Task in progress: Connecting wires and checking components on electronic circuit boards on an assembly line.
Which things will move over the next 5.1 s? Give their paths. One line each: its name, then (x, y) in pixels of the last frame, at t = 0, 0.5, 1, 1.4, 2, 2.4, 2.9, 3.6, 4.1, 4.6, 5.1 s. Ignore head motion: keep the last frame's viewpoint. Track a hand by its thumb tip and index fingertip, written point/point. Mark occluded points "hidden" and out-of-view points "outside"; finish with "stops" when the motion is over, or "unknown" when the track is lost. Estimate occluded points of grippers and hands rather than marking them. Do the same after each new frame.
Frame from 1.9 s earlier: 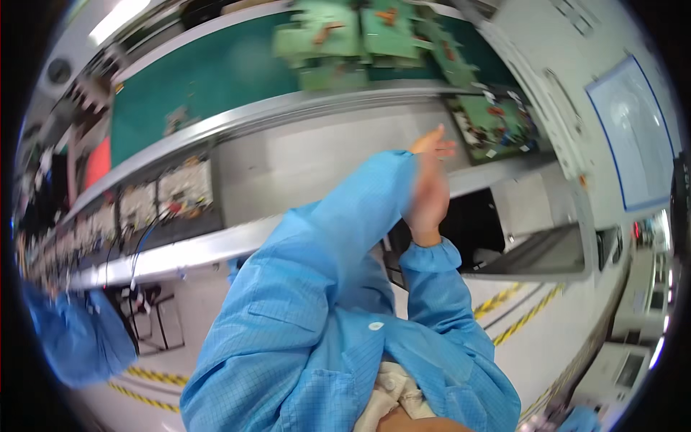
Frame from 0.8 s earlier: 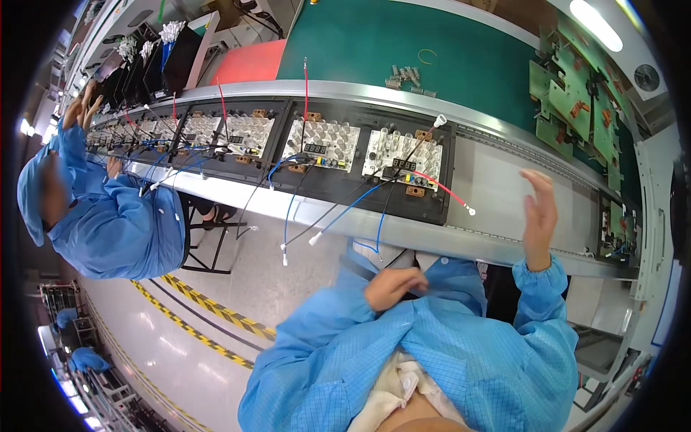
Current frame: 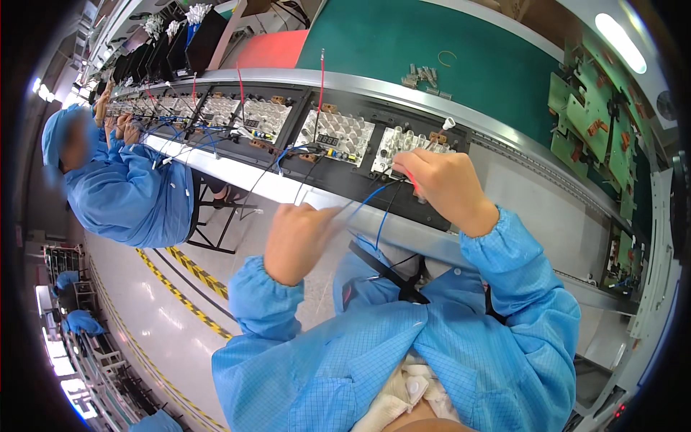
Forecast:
bunch of red, blue, black and brown wires: (404, 178) (379, 182) (386, 184) (405, 195) (415, 212) stops
looped blue wire: (287, 152) (287, 152) (287, 152) (287, 152) (328, 156) (337, 145) (344, 137) (330, 140) (353, 149) (359, 149) (359, 149)
red wire with ring terminal: (322, 83) (322, 83) (322, 83) (322, 83) (322, 83) (322, 83) (322, 83) (322, 83) (322, 83) (360, 114) (291, 154)
brown wire with white connector: hidden hidden hidden hidden (312, 144) (313, 140) (306, 134) (307, 145) (305, 152) (302, 157) (290, 160)
left hand: (332, 222)/(335, 209) (346, 230)/(349, 232) (364, 237)/(364, 235) (262, 226)/(268, 216) (317, 168)/(320, 156) (322, 159)/(323, 155) (314, 157)/(310, 151) (321, 170)/(321, 161) (292, 146)/(310, 130) (341, 137)/(337, 124) (307, 153)/(304, 150)
right hand: (401, 173)/(407, 167) (385, 172)/(393, 168) (410, 173)/(406, 169) (425, 180)/(413, 174) (336, 167)/(332, 155) (338, 158)/(344, 154) (341, 128)/(348, 145) (331, 154)/(329, 146) (372, 152)/(373, 153) (427, 151)/(411, 105) (499, 197)/(488, 169)

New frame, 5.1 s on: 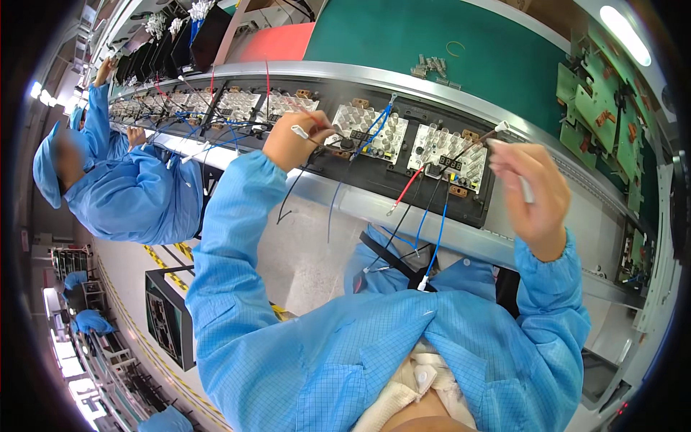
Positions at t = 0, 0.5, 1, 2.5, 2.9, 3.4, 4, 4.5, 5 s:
green fixture plate with orange clamps: (622, 78) (622, 78) (622, 78) (622, 78) (622, 78) (610, 65) (613, 69) (616, 70) (608, 79)
bunch of red, blue, black and brown wires: (431, 184) (431, 184) (449, 177) (451, 192) stops
red wire with ring terminal: (317, 134) (304, 184) (320, 146) hidden (325, 111) stops
left hand: (330, 133)/(326, 130) (315, 157)/(328, 146) (322, 143)/(330, 132) (395, 237)/(402, 220) (412, 235)/(416, 226) (325, 239)/(332, 232) (328, 219)/(337, 213) (320, 217)/(329, 214) (295, 239)/(305, 220)
right hand: (509, 167)/(497, 141) (586, 192)/(582, 174) (466, 168)/(462, 157) (621, 227)/(611, 208) (632, 175)/(635, 162) (644, 111)/(637, 106) (648, 125)/(641, 117) (649, 129)/(641, 121) (661, 141)/(657, 137)

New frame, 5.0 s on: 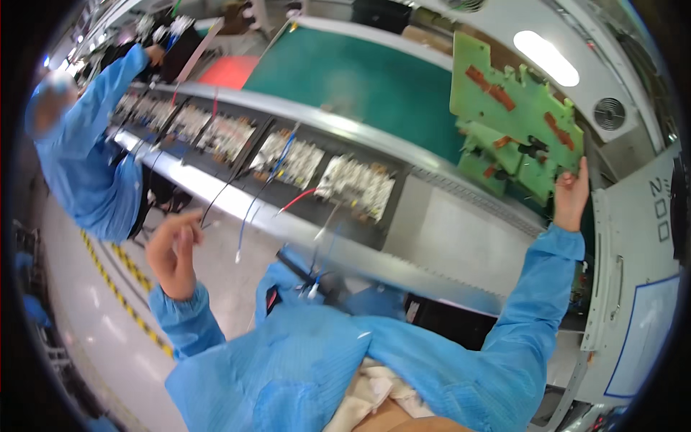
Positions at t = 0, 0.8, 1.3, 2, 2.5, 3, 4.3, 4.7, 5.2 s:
green fixture plate with orange clamps: (516, 111) (438, 89) (386, 43) (331, 46) (327, 116) (327, 138) (327, 156) (330, 160) (332, 164)
left hand: (183, 227)/(195, 216) outside outside (233, 35)/(243, 30) (252, 96)/(250, 98) (267, 106)/(265, 112) (267, 123)/(269, 126) (267, 124)/(272, 126) (270, 124)/(276, 124)

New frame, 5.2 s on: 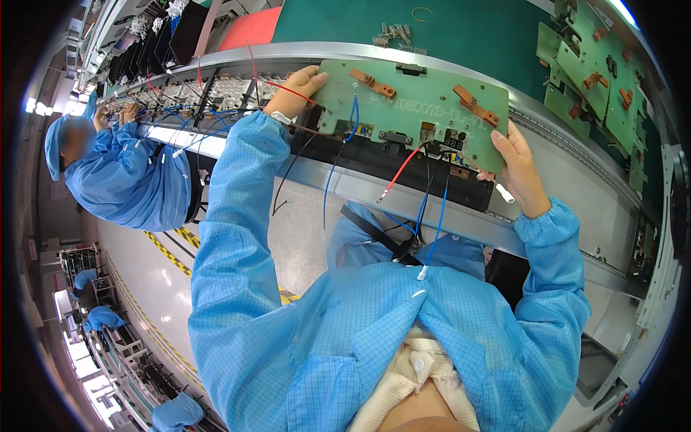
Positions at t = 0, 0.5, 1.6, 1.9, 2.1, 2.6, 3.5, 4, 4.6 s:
left hand: (325, 75)/(330, 73) (327, 73)/(333, 72) (329, 73)/(331, 73) (330, 73)/(330, 75) (329, 74)/(328, 72) (327, 72)/(321, 72) (335, 75)/(344, 50) unknown
right hand: (496, 129)/(481, 119) (492, 138)/(480, 123) (487, 146)/(484, 161) (489, 146)/(488, 163) (491, 151)/(494, 167) (463, 100)/(459, 80) (459, 100)/(454, 82) (465, 107)/(459, 87) (472, 95)/(454, 84)

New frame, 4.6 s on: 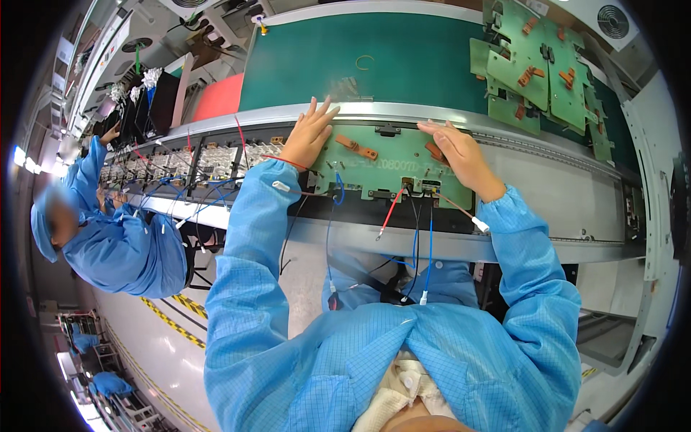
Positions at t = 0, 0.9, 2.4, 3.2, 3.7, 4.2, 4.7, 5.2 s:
green fixture plate with orange clamps: (384, 161) (394, 172) stops
bunch of red, blue, black and brown wires: (417, 205) (421, 209) (436, 193) (453, 162) (453, 176) (461, 182) (461, 182) (473, 185)
left hand: (329, 130)/(338, 109) (252, 232)/(247, 212) (437, 206)/(445, 177) (462, 166)/(454, 156) (446, 183)/(447, 171) (458, 190)/(453, 183) (462, 191)/(452, 183) (471, 194)/(459, 186)
right hand: (439, 134)/(422, 127) (447, 217)/(438, 182) (426, 187)/(431, 185) (425, 185)/(431, 176) (433, 185)/(436, 182) (435, 197)/(439, 201) (439, 201)/(435, 201) (450, 207)/(442, 210)

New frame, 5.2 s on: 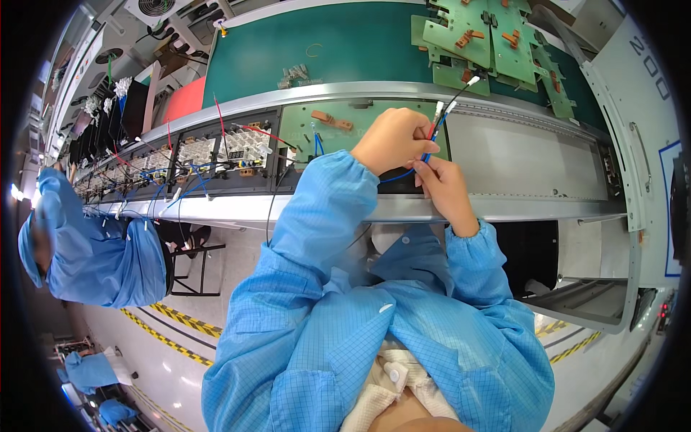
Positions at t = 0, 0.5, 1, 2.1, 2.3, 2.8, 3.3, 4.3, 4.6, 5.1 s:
bunch of red, blue, black and brown wires: (431, 136) (423, 117) (420, 118) (425, 112) (423, 109) (430, 117) (426, 122) (424, 130) stops
left hand: (431, 147)/(420, 142) (427, 127)/(414, 118) (422, 122)/(402, 98) (423, 118)/(410, 113) (420, 117)/(415, 113) (426, 119)/(430, 108) (429, 125)/(434, 118) (406, 179)/(405, 172) (407, 176)/(405, 160) (415, 170)/(407, 161)
right hand: (415, 163)/(409, 169) (418, 140)/(431, 149) (419, 134)/(425, 137) (427, 141)/(428, 149) (424, 141)/(426, 149) (426, 142)/(429, 150) (431, 140)/(438, 148) (424, 79)/(425, 63) (423, 81)/(421, 67) (419, 86)/(415, 74)

